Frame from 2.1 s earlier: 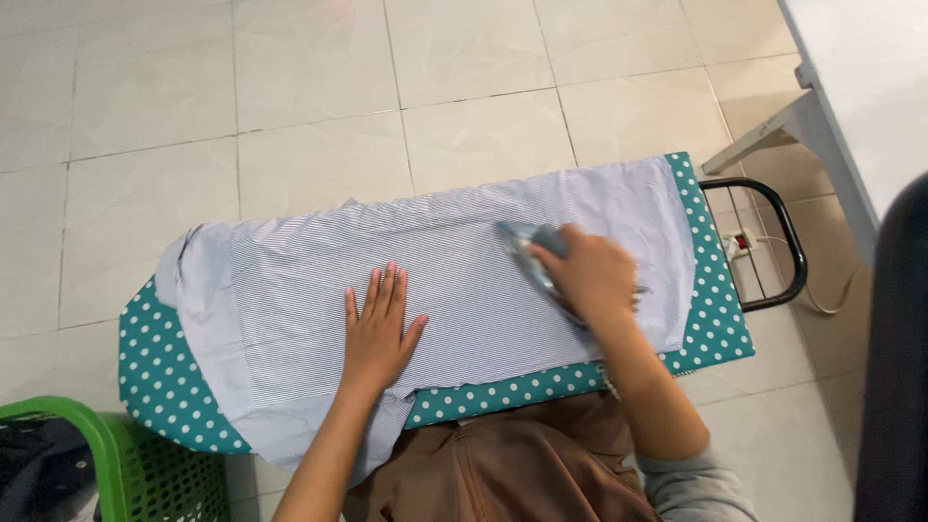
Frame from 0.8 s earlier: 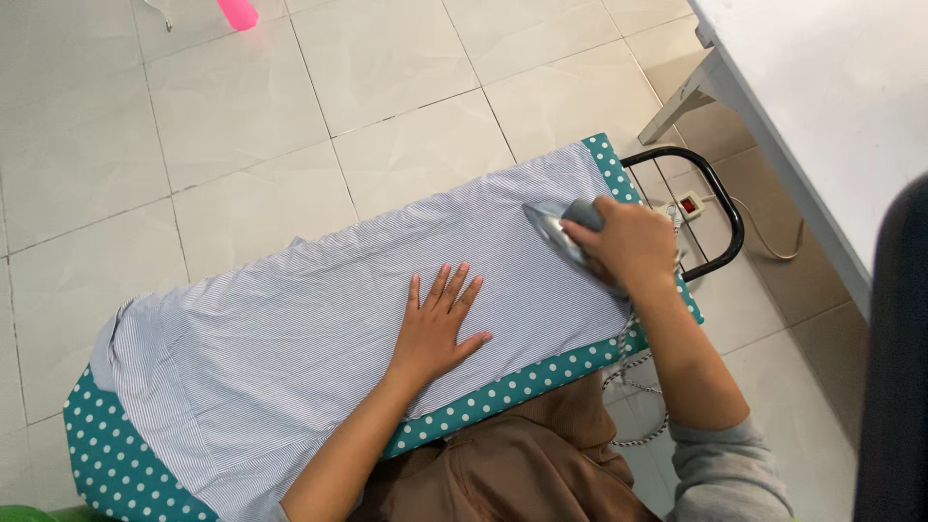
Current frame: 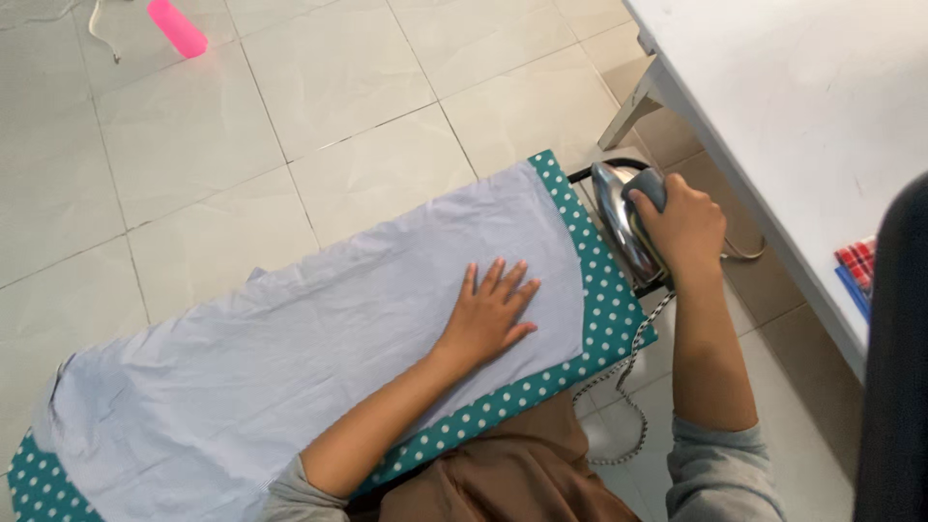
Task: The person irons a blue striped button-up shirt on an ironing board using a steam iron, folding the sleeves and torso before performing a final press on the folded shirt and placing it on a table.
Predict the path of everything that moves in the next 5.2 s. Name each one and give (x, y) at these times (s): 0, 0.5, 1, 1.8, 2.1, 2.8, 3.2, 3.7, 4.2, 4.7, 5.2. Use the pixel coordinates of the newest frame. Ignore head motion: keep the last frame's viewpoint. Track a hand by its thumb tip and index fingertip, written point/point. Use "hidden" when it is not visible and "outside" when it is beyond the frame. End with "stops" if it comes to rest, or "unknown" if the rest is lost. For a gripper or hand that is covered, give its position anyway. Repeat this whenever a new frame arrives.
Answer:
blue striped button-up shirt: (326, 345) (326, 345) (343, 367) (351, 363) (355, 380) (362, 365) (358, 360) (361, 362) stops
left hand: (534, 329)/(534, 282) (543, 329)/(545, 283) (303, 360)/(276, 323) (245, 419)/(188, 396) (257, 486)/(208, 461) (141, 429)/(116, 405) (143, 434)/(127, 414) (139, 433)/(116, 425) (193, 446)/(140, 428) (293, 389)/(267, 359) (380, 394)/(358, 346)
right hand: (631, 194)/(665, 198) (617, 218)/(653, 182) (371, 340)/(365, 301) (342, 363)/(324, 308) (376, 413)/(353, 354) (258, 414)/(236, 375) (256, 411)/(235, 379) (259, 414)/(236, 380) (286, 412)/(260, 366) (397, 275)/(384, 243) (473, 317)/(478, 271)

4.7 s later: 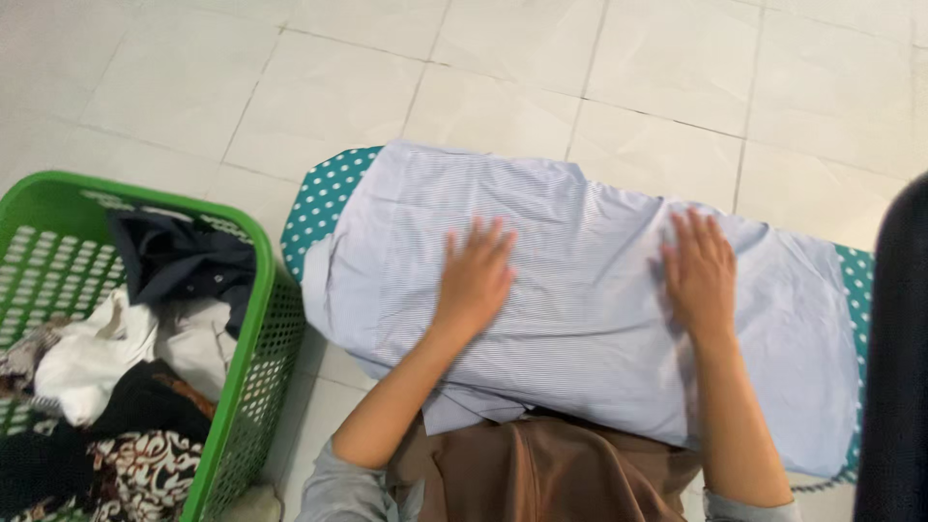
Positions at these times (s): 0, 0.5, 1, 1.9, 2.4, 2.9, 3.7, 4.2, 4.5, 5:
blue striped button-up shirt: (580, 297) (567, 297) (550, 287) (561, 284) (554, 275) (563, 278) (582, 279) (567, 279) (564, 286) (573, 294)
left hand: (512, 272)/(511, 234) (573, 328)/(586, 277) (608, 325)/(621, 282) (719, 296)/(710, 289) (701, 274)/(701, 266) (697, 268)/(695, 267) (734, 293)/(747, 266) (729, 306)/(741, 281) (696, 339)/(715, 303) (694, 387)/(732, 349)
right hand: (668, 247)/(677, 213) (699, 326)/(733, 292) (807, 374)/(836, 374) (749, 371)/(749, 358) (746, 271)/(763, 266) (794, 327)/(809, 310) (745, 369)/(786, 339) (767, 353)/(786, 331) (774, 340)/(812, 315) (773, 359)/(805, 333)

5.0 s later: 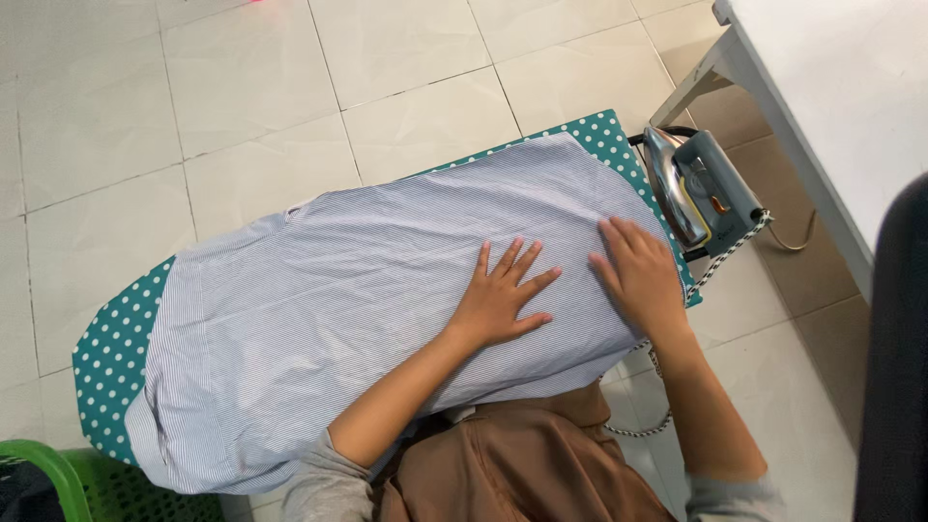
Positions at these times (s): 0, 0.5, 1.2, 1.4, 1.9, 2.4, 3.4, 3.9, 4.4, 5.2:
blue striped button-up shirt: (406, 304) (395, 310) (401, 295) (396, 306) (426, 309) (408, 316) (400, 314) (407, 314) (401, 317) (389, 314)
left hand: (553, 320)/(562, 270) (494, 211)/(491, 174) (520, 236)/(506, 178) (506, 244)/(492, 190) (295, 329)/(250, 301) (176, 337)/(149, 336) (166, 321)/(150, 305) (339, 285)/(324, 252) (372, 303)/(351, 250) (485, 273)/(481, 228)
right hand: (590, 262)/(600, 225) (552, 152)/(564, 133) (546, 184)/(553, 145) (532, 185)/(556, 141) (401, 328)/(387, 280) (325, 283)/(316, 263) (286, 300)/(268, 267) (461, 212)/(461, 194) (411, 297)/(404, 252) (587, 209)/(595, 188)

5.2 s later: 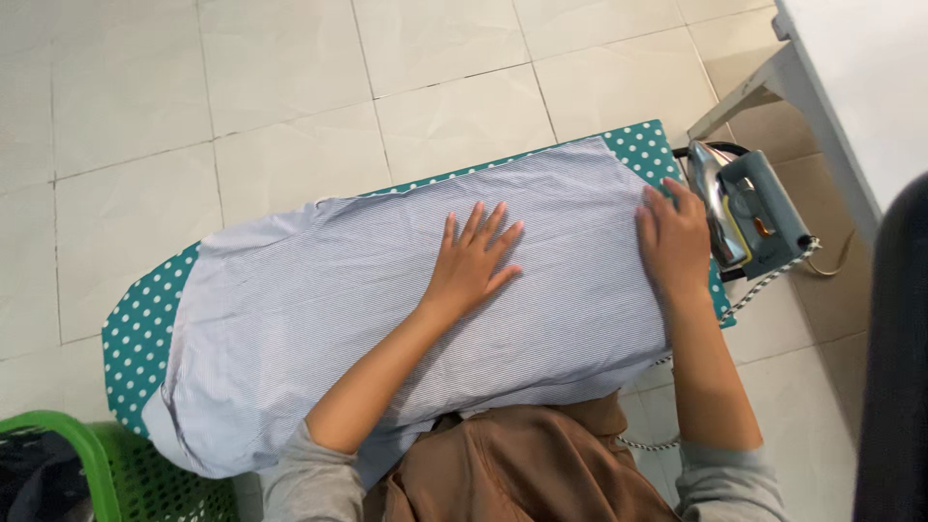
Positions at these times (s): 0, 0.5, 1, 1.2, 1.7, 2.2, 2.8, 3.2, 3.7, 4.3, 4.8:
blue striped button-up shirt: (420, 307) (418, 288) (421, 276) (424, 275) (427, 283) (432, 289) (418, 308) stops
gray and silver steam iron: (744, 210) (744, 210) (744, 210) (744, 210) (744, 210) (739, 200) (601, 286) (618, 269) (657, 236) (653, 247) (591, 263)
left hand: (522, 272)/(521, 225) (576, 169)/(567, 143) (579, 145)/(576, 139) (577, 146)/(574, 134) (614, 202)/(604, 160) (647, 293)/(664, 242) (499, 250)/(494, 207) stops
right hand: (635, 212)/(645, 190) (608, 241)/(611, 233) (633, 193)/(642, 195) (634, 213)/(649, 194) (668, 221)/(677, 193) (741, 183)/(775, 183) (562, 313)/(601, 284) (581, 271)/(630, 258) (624, 209)/(673, 217) (606, 246)/(652, 232) (548, 276)/(587, 246)

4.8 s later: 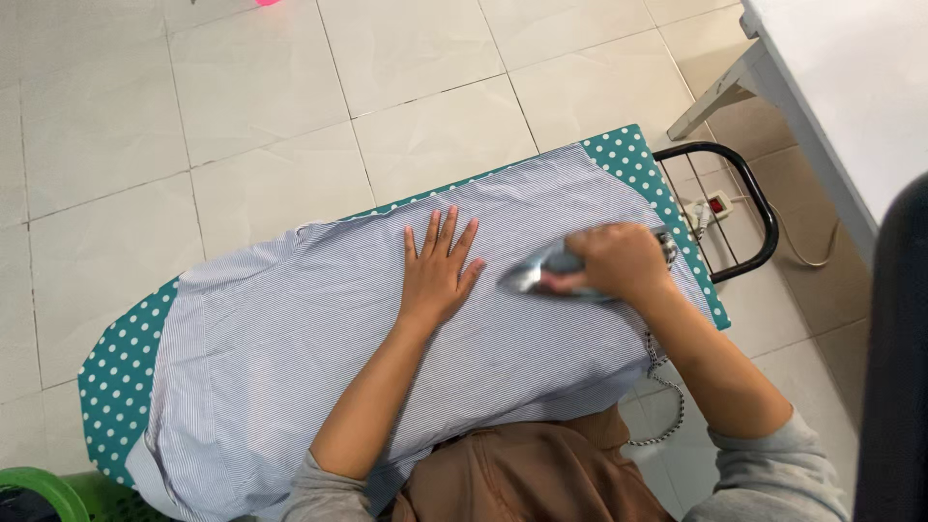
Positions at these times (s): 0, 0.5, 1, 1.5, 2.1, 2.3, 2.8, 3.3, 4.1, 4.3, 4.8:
gray and silver steam iron: (583, 270) (654, 216) (757, 248) (745, 255) (556, 289) (560, 287) (537, 251) (555, 257) (460, 347) (476, 316) (404, 357)
left hand: (486, 261)/(476, 221) (489, 266)/(474, 222) (641, 339)/(662, 293) (643, 359)/(665, 318) (388, 298)/(368, 254) (389, 300)/(370, 255) (389, 300)/(370, 257) (387, 297)/(368, 255) (377, 302)/(363, 261) (307, 329)/(286, 293) (218, 372)/(181, 344)
right hand: (541, 286)/(577, 253) (618, 186)/(668, 192) (741, 208)/(794, 242) (738, 231)/(785, 256) (511, 296)/(560, 280) (523, 290)/(568, 272) (500, 231)/(547, 222) (515, 251)/(565, 234) (432, 368)/(467, 335) (434, 342)/(468, 308) (366, 387)/(399, 349)

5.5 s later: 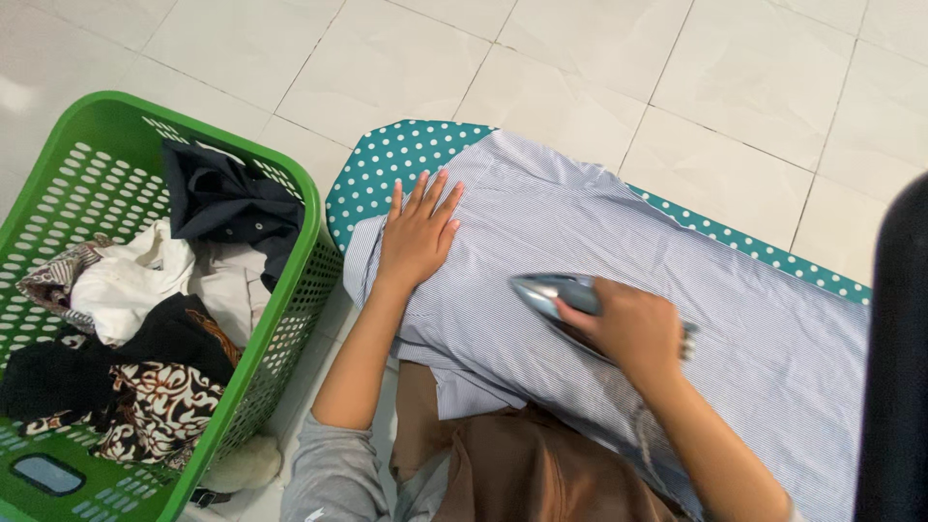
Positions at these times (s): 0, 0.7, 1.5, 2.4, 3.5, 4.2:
gray and silver steam iron: (592, 315) (554, 241) (506, 212) (591, 231) (610, 330) (702, 321)
left hand: (456, 222)/(460, 185) (440, 215)/(441, 184) (437, 215)/(424, 177) (506, 203)/(513, 166) (509, 209)/(510, 169) (625, 245)/(646, 213)
right hand: (553, 305)/(592, 298) (512, 217)/(559, 217) (466, 193)/(511, 191) (557, 200)/(605, 211) (574, 323)/(609, 317) (665, 297)/(705, 309)

